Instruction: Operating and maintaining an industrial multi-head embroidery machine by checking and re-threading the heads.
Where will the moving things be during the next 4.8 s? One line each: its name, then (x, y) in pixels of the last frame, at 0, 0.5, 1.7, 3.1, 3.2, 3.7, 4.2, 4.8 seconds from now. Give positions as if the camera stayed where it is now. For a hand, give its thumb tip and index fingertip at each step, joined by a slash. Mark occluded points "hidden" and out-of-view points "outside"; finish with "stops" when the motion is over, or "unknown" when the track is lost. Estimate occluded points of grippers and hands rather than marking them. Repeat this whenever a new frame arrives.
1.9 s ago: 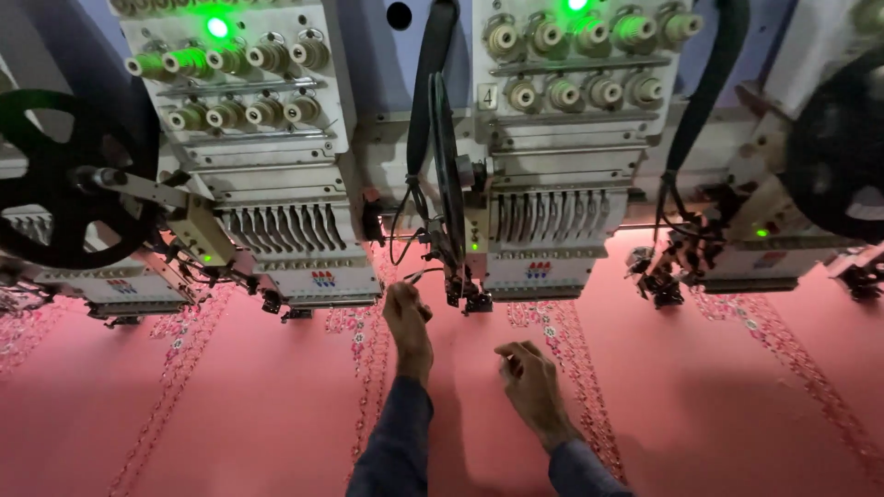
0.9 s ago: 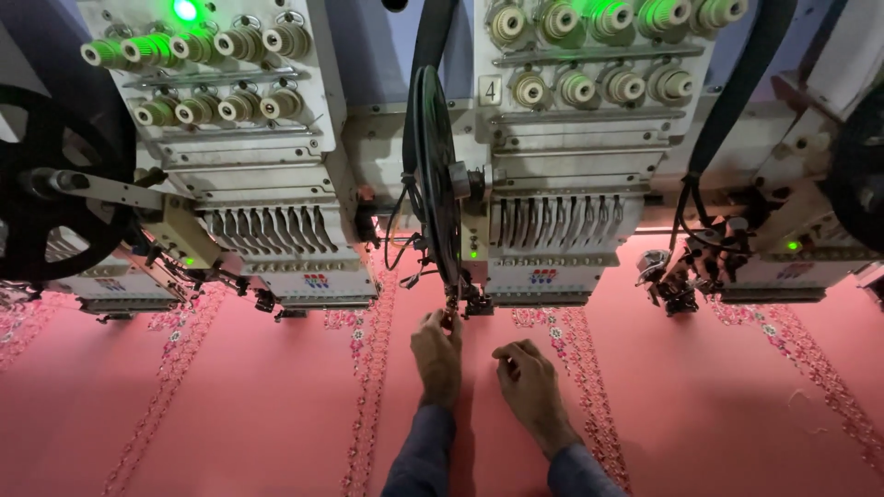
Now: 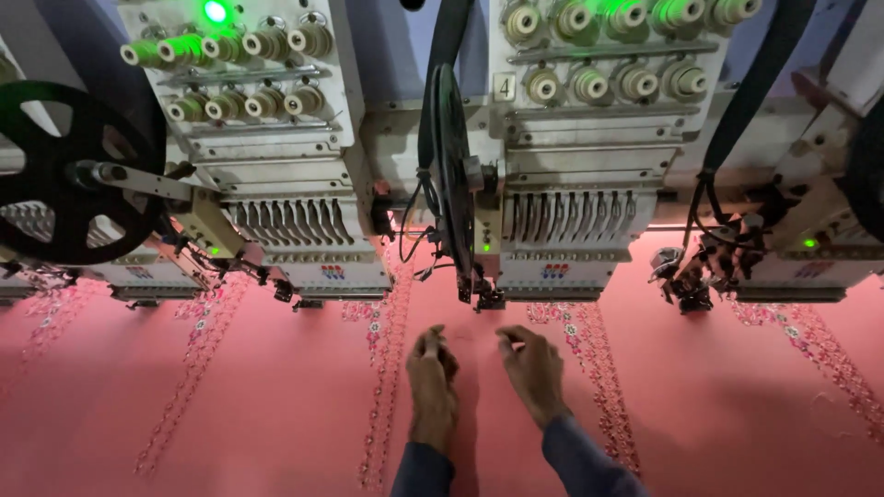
small orange threading hook: (441, 335) (450, 339) (461, 312) hidden hidden hidden hidden hidden
left hand: (430, 333)/(445, 326) (461, 346)/(470, 340) (464, 309)/(468, 313) outside outside unknown
right hand: (498, 341)/(495, 331) (472, 319)/(473, 318) (478, 308)/(474, 310) outside outside unknown

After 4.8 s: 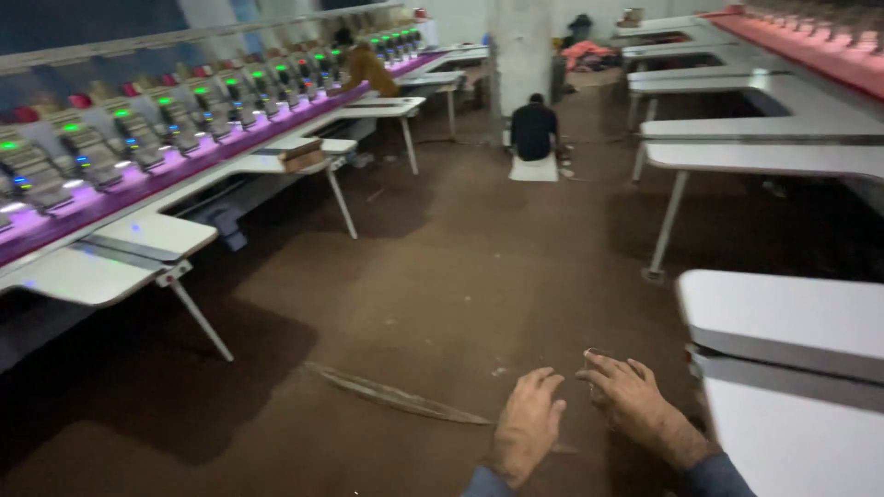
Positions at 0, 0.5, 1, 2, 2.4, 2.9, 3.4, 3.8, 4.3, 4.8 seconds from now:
left hand: (562, 403)/(562, 378) (514, 316)/(507, 294) (594, 233)/(595, 220) outside outside outside outside outside outside outside
right hand: (598, 400)/(578, 379) (548, 318)/(551, 294) (647, 260)/(659, 239) outside outside outside outside outside outside outside

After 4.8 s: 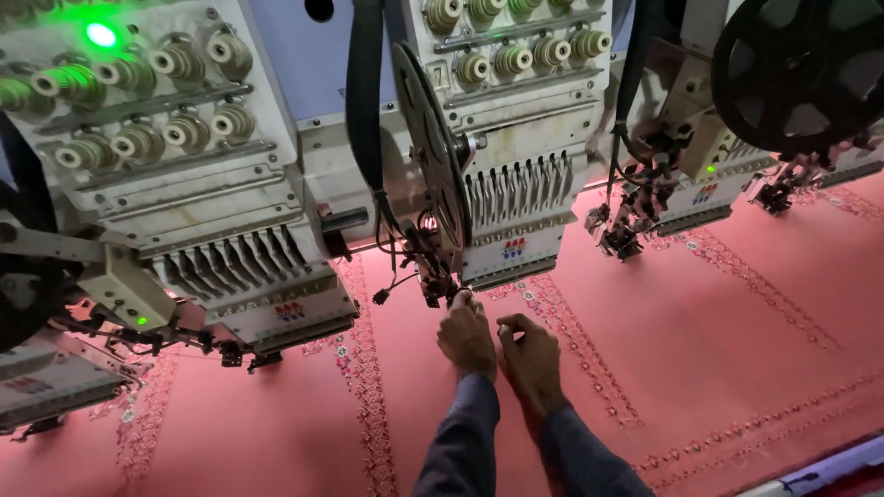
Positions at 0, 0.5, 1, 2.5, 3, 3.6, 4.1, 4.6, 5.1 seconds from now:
small orange threading hook: hidden hidden hidden hidden (513, 336) (561, 426) hidden hidden hidden
left hand: (471, 302)/(474, 298) (522, 390)/(529, 381) (491, 351)/(497, 359) (500, 293)/(497, 295) (507, 346)/(521, 344) (560, 446)/(571, 457) (508, 409)/(534, 413) outside/(558, 464) (438, 435)/(446, 425)
right hand: (504, 329)/(499, 326) (493, 309)/(483, 321) (504, 298)/(491, 282) (533, 324)/(524, 324) (510, 303)/(502, 316) (504, 283)/(501, 281) (537, 305)/(529, 310) (551, 355)/(539, 350) (443, 450)/(466, 460)

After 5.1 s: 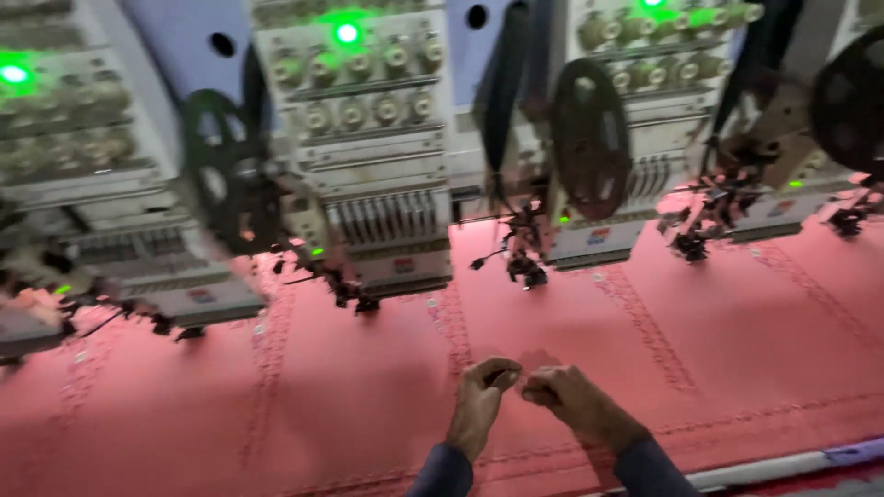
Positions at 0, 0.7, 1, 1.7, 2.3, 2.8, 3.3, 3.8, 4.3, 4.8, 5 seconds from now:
small orange threading hook: hidden (409, 388) hidden hidden hidden hidden hidden (401, 320) (403, 385) (340, 377) (340, 374)
left hand: (514, 379)/(522, 371) (413, 389)/(405, 416) (451, 356)/(463, 382) (505, 369)/(505, 379) (371, 310)/(374, 301) (378, 296)/(378, 290) (381, 302)/(382, 296) (404, 328)/(406, 328) (411, 429)/(429, 412) (352, 376)/(353, 380) (336, 375)/(340, 372)
right hand: (521, 389)/(540, 400) (411, 401)/(397, 400) (509, 397)/(501, 393) (513, 378)/(508, 372) (444, 348)/(441, 340) (446, 351)/(442, 345) (447, 351)/(442, 345) (442, 348)/(439, 342) (402, 323)/(393, 324) (397, 298)/(384, 288) (384, 337)/(371, 317)

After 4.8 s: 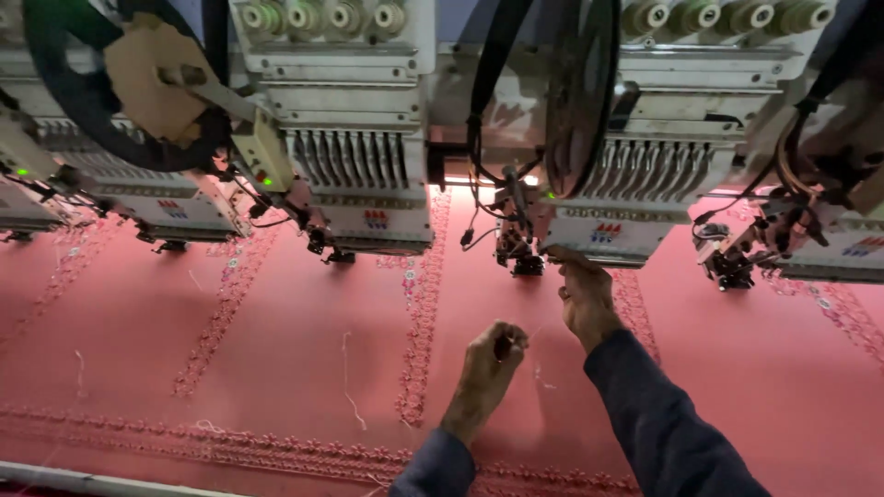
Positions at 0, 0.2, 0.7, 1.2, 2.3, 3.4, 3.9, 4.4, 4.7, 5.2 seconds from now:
small orange threading hook: (511, 340) (509, 336) (503, 328) (486, 327) hidden hidden (357, 325) hidden hidden hidden
left hand: (523, 342)/(526, 346) (499, 335)/(505, 333) (498, 337)/(501, 322) (479, 328)/(486, 347) (338, 275)/(340, 270) (371, 329)/(379, 328) (349, 319)/(356, 316) (389, 391)/(390, 348) (373, 385)/(357, 341) (388, 430)/(398, 406)
right hand: (563, 271)/(553, 258) (550, 308)/(534, 285) (499, 326)/(503, 344) (502, 320)/(502, 324) (397, 315)/(396, 313) (363, 268)/(358, 269) (355, 245)/(357, 237) (401, 310)/(391, 302) (388, 344)/(383, 327) (404, 417)/(380, 394)

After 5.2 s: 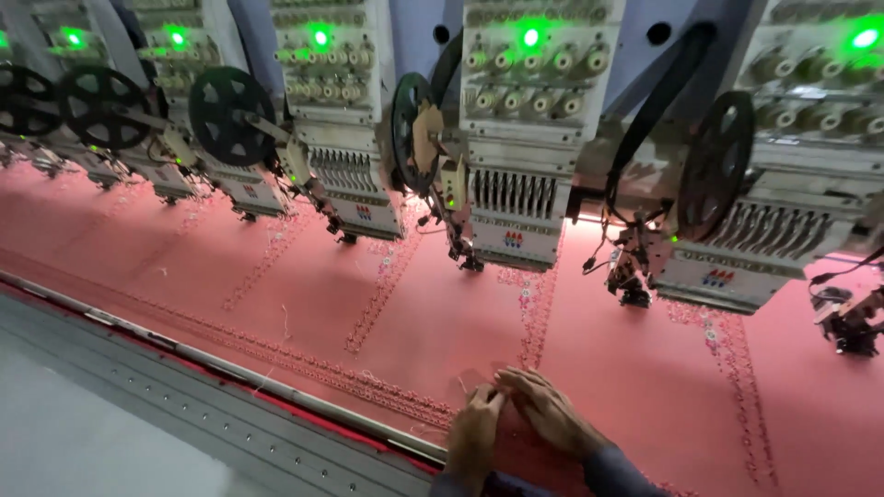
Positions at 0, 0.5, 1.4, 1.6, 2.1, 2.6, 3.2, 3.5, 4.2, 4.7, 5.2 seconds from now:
left hand: (493, 408)/(503, 391) (504, 394)/(505, 389) (497, 407)/(495, 412) (484, 399)/(487, 402) (490, 415)/(491, 404) (491, 394)/(489, 404) (505, 424)/(494, 422) (499, 410)/(490, 413) (507, 425)/(503, 422) (513, 413)/(503, 406) (487, 395)/(495, 397)
right hand: (515, 396)/(497, 374) (510, 398)/(515, 411) (499, 423)/(504, 417) (516, 408)/(511, 410) (507, 426)/(500, 413) (509, 420)/(503, 418) (515, 439)/(509, 413) (508, 432)/(502, 412) (525, 421)/(522, 414) (519, 427)/(510, 408) (513, 413)/(503, 402)

